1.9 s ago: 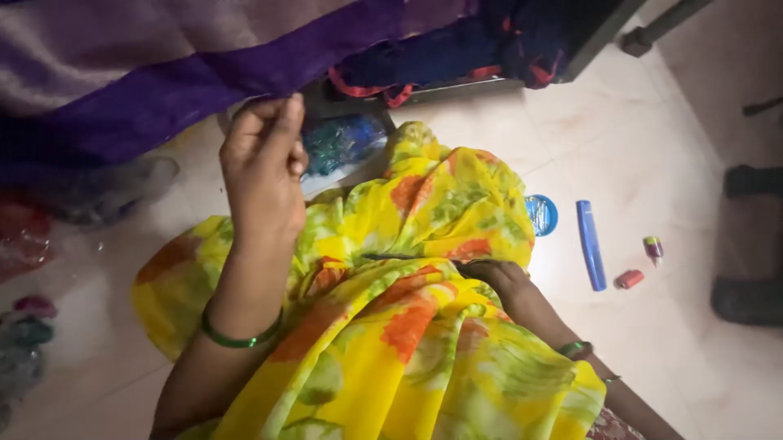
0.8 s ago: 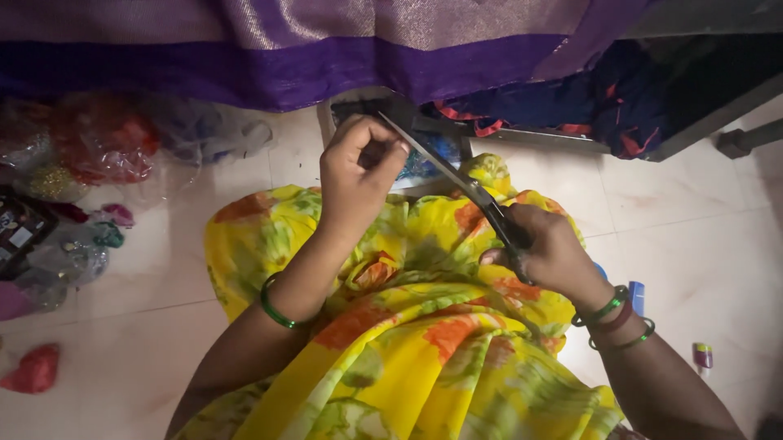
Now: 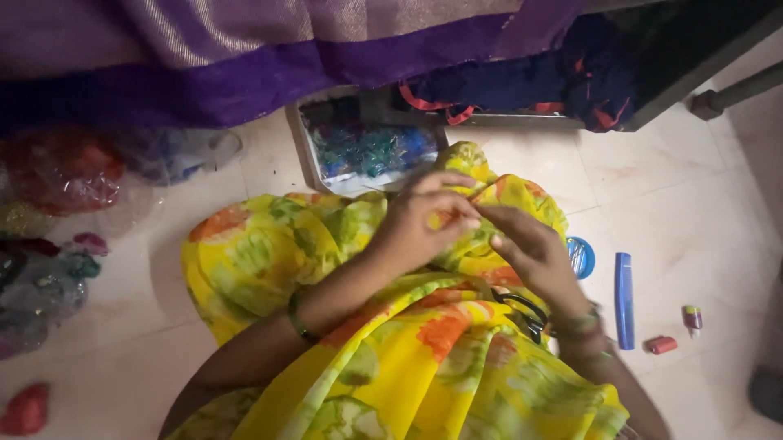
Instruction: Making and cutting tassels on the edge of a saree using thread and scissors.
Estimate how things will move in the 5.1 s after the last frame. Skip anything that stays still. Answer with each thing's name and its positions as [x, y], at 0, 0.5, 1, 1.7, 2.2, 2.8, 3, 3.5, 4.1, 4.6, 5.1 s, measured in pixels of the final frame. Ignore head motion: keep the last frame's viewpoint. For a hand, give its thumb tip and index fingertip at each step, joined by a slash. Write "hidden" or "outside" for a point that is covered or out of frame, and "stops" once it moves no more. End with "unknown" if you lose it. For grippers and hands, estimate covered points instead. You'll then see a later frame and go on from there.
strand of purple thread: [475, 210] [384, 178] [423, 160] [434, 109] [413, 108] [420, 113] [409, 112] [397, 137] [409, 186] stops
left hand: [474, 220]/[468, 214] [249, 151]/[245, 148] [277, 150]/[271, 143] [393, 106]/[399, 115] [384, 112]/[390, 105] [391, 119]/[396, 112] [390, 117]/[390, 118] [382, 120]/[398, 120] [387, 117]/[393, 116] [383, 112]/[391, 114] [379, 115]/[383, 115]
right hand: [489, 241]/[479, 210] [516, 205]/[512, 201] [568, 159]/[574, 163] [419, 115]/[412, 111] [407, 123]/[408, 113] [408, 123]/[418, 117] [438, 135]/[441, 125] [419, 167]/[430, 162] [422, 254]/[421, 247] [431, 267]/[427, 258] [427, 262]/[423, 253]

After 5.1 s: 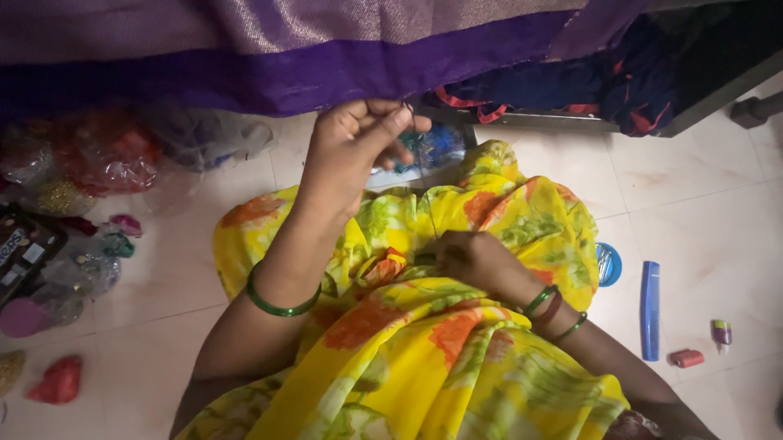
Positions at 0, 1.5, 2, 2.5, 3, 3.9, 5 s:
strand of purple thread: [425, 186] [427, 105] [405, 107] [444, 110] [507, 143] [390, 143] [406, 114]
left hand: [403, 115]/[407, 115] [393, 115]/[397, 104] [388, 118]/[395, 108] [382, 114]/[385, 110] [384, 108]/[382, 101] [381, 113]/[392, 110] [388, 126]/[391, 107]
right hand: [441, 261]/[438, 252] [488, 83]/[489, 81] [424, 134]/[440, 96] [579, 99]/[572, 91] [642, 198]/[644, 196] [482, 219]/[474, 205] [441, 139]/[436, 129]

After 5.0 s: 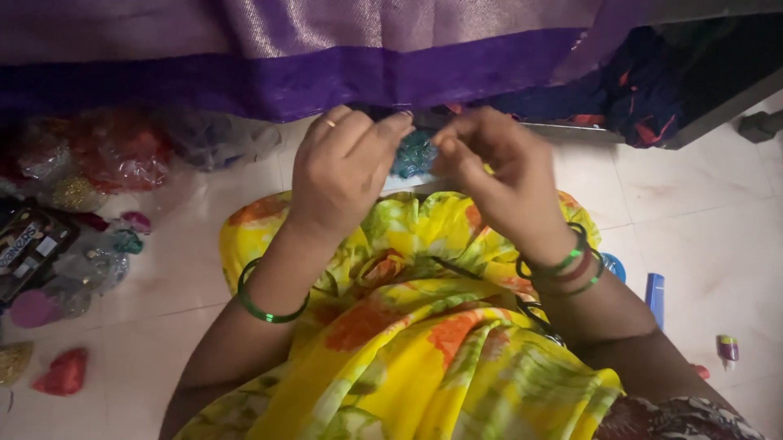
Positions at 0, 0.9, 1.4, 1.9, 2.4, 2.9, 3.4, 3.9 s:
strand of purple thread: [418, 125] [391, 119] [421, 129] [413, 125] [432, 144] [426, 132] [411, 121] [421, 126]
left hand: [401, 136]/[405, 118] [388, 124]/[381, 125] [413, 137]/[410, 130] [401, 132]/[397, 134] [417, 154]/[418, 144] [412, 157]/[414, 136] [407, 131]/[395, 128] [415, 134]/[411, 130]
right hand: [453, 149]/[448, 139] [414, 123]/[403, 104] [435, 141]/[432, 122] [442, 130]/[437, 123] [436, 166]/[439, 153] [460, 138]/[453, 124] [434, 130]/[421, 116] [435, 137]/[436, 119]

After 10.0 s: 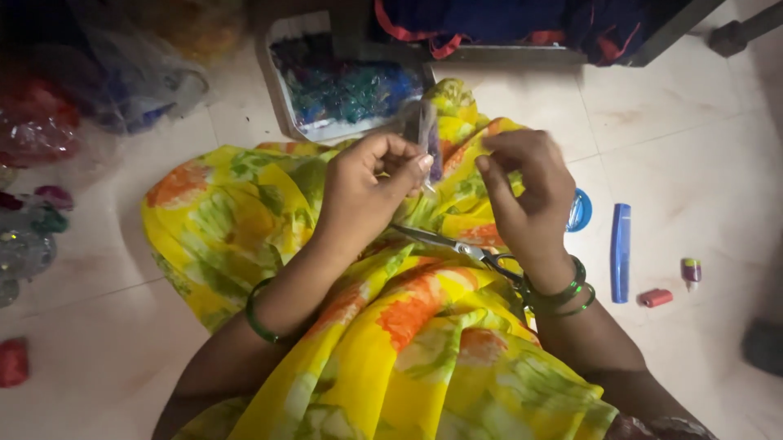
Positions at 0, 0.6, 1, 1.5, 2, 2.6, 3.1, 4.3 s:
small clear plastic packet: [426, 144] [422, 134] [422, 137] [411, 182] [415, 192] [416, 203] [409, 203] [419, 206]
purple thread bundle: [427, 149] [420, 131] [414, 135] [405, 197] [411, 207] [412, 212] [405, 216] [409, 220]
left hand: [425, 162]/[421, 161] [425, 173]/[425, 160] [418, 177]/[428, 156] [425, 181]/[423, 173] [421, 182]/[420, 187] [428, 205]/[417, 193] [411, 186]/[412, 182] [424, 197]/[420, 195]
right hand: [479, 164]/[490, 139] [442, 171]/[446, 158] [443, 172]/[446, 157] [451, 186]/[453, 170] [447, 188]/[443, 177] [437, 201]/[437, 192] [450, 183]/[449, 170] [448, 207]/[448, 195]

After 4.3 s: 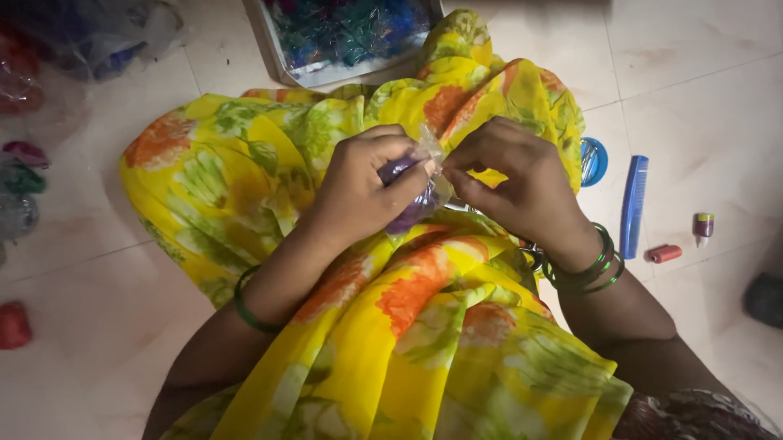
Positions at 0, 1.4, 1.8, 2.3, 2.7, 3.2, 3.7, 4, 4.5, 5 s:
small clear plastic packet: [420, 177] [403, 156] [424, 162] [418, 158] [405, 160] [428, 136] [413, 157] [425, 162] [425, 143] [435, 150]
purple thread bundle: [409, 193] [399, 178] [419, 161] [394, 164] [385, 169] [419, 143] [419, 145] [425, 144] [424, 141] hidden
left hand: [426, 167]/[421, 164] [412, 157]/[386, 91] [436, 157]/[417, 114] [419, 160]/[405, 116] [394, 164]/[382, 132] [403, 156]/[382, 141] [406, 155]/[417, 152] [420, 166]/[421, 168] [419, 161]/[411, 159] [433, 177]/[428, 170]
right hand: [453, 178]/[454, 165] [425, 148]/[429, 135] [487, 192]/[492, 180] [438, 163]/[446, 139] [491, 132]/[498, 118] [436, 167]/[453, 156] [428, 175]/[434, 155] [430, 176]/[436, 159] [454, 160]/[449, 147] [426, 178]/[418, 152]

